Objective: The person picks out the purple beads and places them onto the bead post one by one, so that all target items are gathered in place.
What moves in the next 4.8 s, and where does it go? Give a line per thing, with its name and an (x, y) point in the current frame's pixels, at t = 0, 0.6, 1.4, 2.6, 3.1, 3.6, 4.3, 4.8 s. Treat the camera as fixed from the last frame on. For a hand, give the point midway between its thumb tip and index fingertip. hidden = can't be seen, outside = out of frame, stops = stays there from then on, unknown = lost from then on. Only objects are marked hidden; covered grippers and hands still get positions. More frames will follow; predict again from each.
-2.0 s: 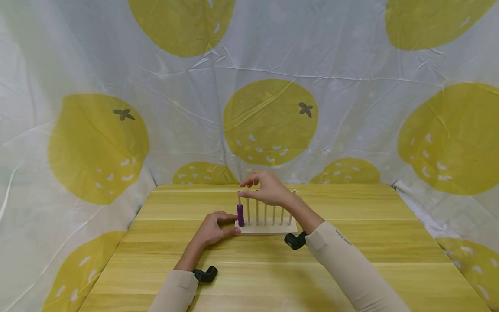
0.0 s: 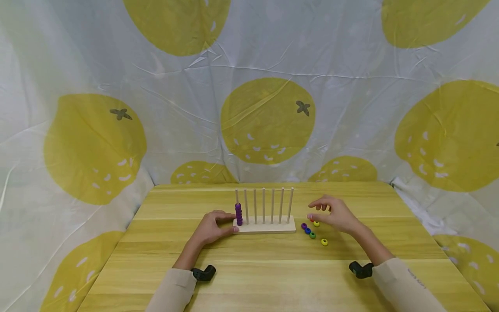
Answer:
purple bead: (304, 226) (304, 226) (303, 225) (307, 206) (308, 190) (302, 182) (279, 177) (259, 179)
right hand: (304, 213) (300, 224) (297, 230) (302, 211) (302, 194) (296, 186) (274, 181) (254, 183)

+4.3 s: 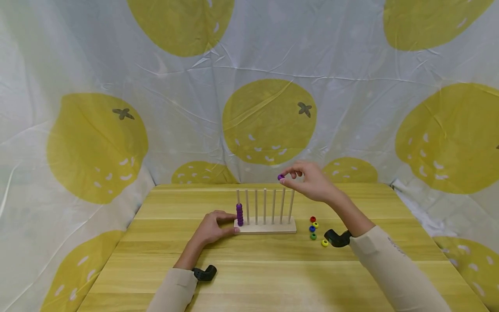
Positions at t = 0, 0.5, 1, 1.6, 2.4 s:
purple bead: (281, 178) (261, 179) (243, 185) (237, 188) (239, 202)
right hand: (276, 181) (255, 183) (238, 188) (231, 192) (236, 190)

